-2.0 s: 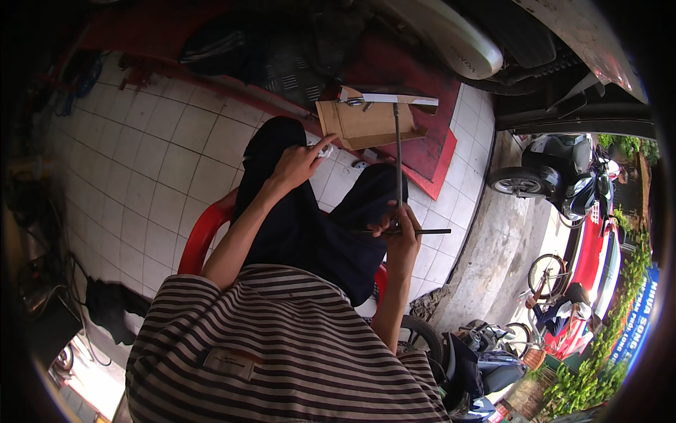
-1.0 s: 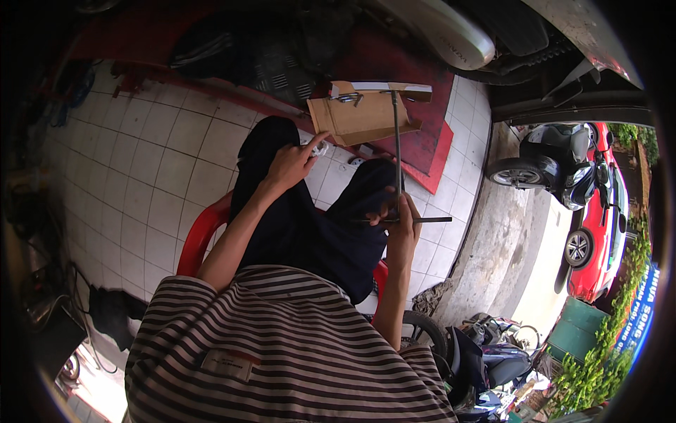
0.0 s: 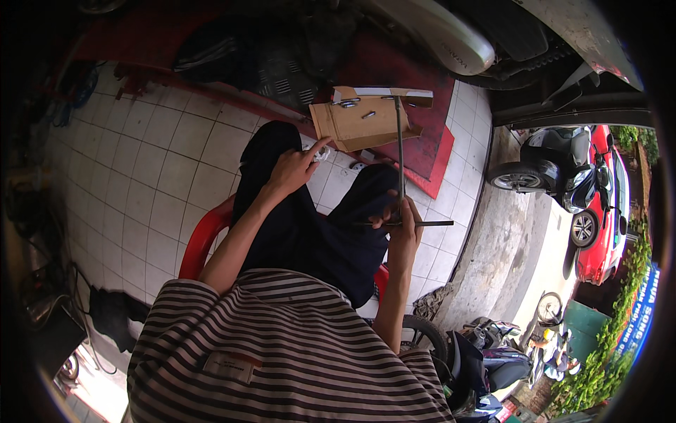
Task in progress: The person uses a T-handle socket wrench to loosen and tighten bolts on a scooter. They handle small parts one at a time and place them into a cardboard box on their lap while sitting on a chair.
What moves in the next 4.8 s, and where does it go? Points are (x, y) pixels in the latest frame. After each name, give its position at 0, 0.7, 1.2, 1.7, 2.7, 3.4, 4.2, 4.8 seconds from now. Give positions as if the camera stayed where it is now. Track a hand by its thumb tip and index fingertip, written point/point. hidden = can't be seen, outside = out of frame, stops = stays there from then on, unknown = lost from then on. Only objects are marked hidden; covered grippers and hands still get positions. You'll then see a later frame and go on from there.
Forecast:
metal T-handle socket wrench: (401, 166) (362, 173) (349, 67) (330, 52) (311, 41) (309, 30) (327, 49) (320, 44)
left hand: (314, 165)/(328, 136) (318, 158)/(315, 128) (316, 156)/(312, 135) (316, 151)/(311, 137) (250, 87)/(266, 91) (301, 115)/(294, 97) (298, 105)/(288, 93) (319, 94)/(325, 93)
right hand: (408, 201)/(389, 192) (382, 235)/(368, 237) (363, 116)/(350, 122) (326, 80)/(325, 84) (348, 111)/(348, 98) (264, 75)/(277, 63) (350, 84)/(352, 84) (349, 110)/(350, 103)

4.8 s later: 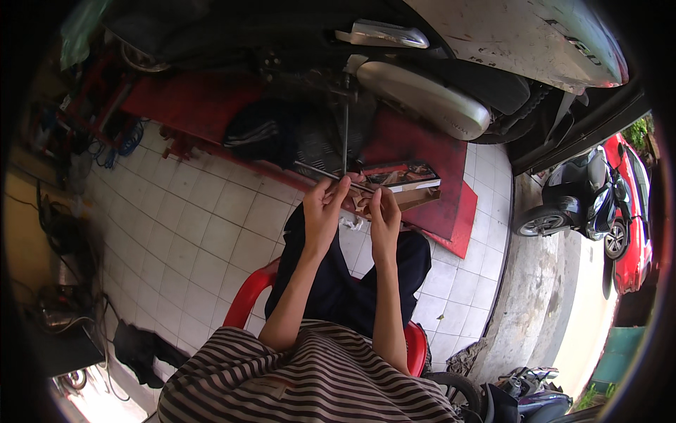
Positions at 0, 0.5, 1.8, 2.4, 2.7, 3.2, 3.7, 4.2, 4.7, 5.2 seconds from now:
metal T-handle socket wrench: (345, 135) (348, 137) (351, 125) (345, 136) (343, 138) (342, 161) (359, 152) (358, 144) (352, 138) (337, 139)
left hand: (348, 178)/(353, 176) (332, 187)/(321, 179) (332, 187)/(323, 175) (334, 186)/(335, 183) (329, 183)/(334, 180) (343, 186)/(343, 191) (359, 198)/(358, 208) (347, 180)/(351, 192) (332, 168)/(340, 178) (303, 168)/(317, 175)
right hand: (372, 189)/(373, 183) (386, 165)/(378, 174) (358, 166)/(357, 160) (356, 193)/(377, 180) (366, 190)/(374, 183) (371, 195)/(376, 191) (378, 208)/(374, 199) (379, 186)/(370, 177) (372, 174)/(364, 165) (348, 176)/(366, 171)

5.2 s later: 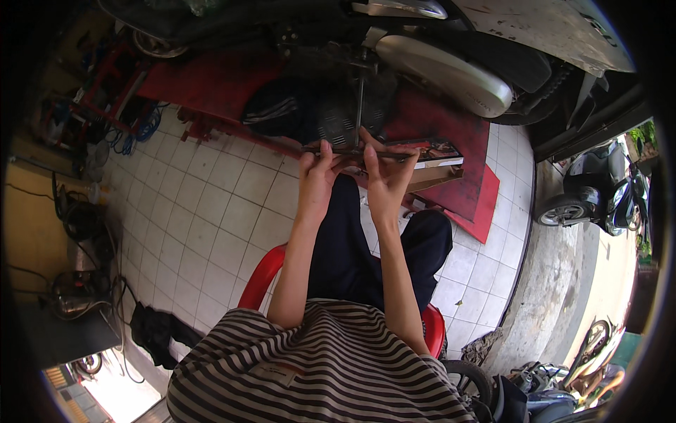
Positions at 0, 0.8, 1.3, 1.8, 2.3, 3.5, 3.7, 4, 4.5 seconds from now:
left hand: (325, 139)/(339, 147) (319, 147)/(338, 147) (324, 150)/(344, 152) (346, 152)/(349, 154) (357, 150)/(353, 150) (342, 156)/(331, 154) (351, 159)/(340, 152) (345, 155)/(335, 146) (352, 159)/(336, 154)
right hand: (371, 147)/(389, 142) (354, 151)/(375, 149) (349, 143)/(366, 129) (340, 142)/(341, 129) (390, 154)/(380, 156) (367, 151)/(370, 147) (344, 147)/(347, 135) (382, 164)/(396, 153) (387, 160)/(385, 152)

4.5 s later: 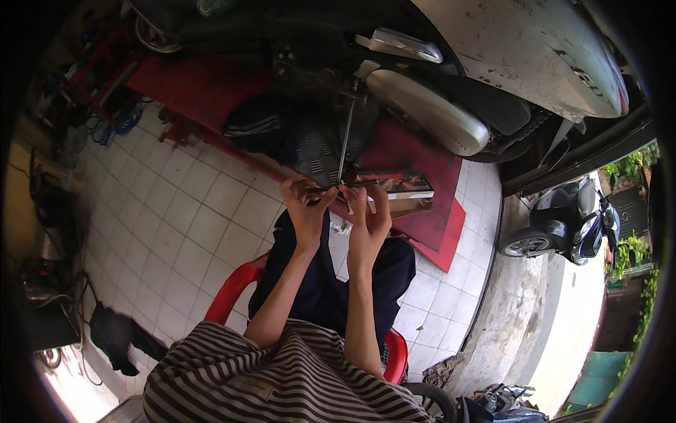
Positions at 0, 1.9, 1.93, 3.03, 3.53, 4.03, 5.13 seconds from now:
left hand: (328, 186)/(313, 179) (339, 184)/(342, 187) (340, 184)/(343, 188) (332, 184)/(331, 206) (328, 185)/(328, 193) (326, 184)/(320, 182) (332, 181)/(323, 175)
right hand: (364, 191)/(362, 182) (379, 197)/(375, 191) (382, 197)/(378, 192) (353, 177)/(360, 177) (344, 176)/(349, 172) (340, 173)/(344, 165) (371, 166)/(372, 175)

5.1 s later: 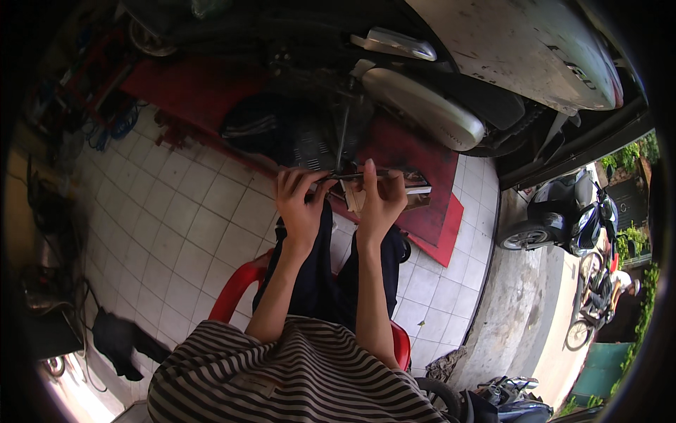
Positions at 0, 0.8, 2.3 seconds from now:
left hand: (330, 179)/(322, 173) (348, 185)/(350, 182) (321, 172)/(333, 187)
right hand: (369, 163)/(370, 172) (355, 191)/(345, 189) (350, 185)/(349, 181)

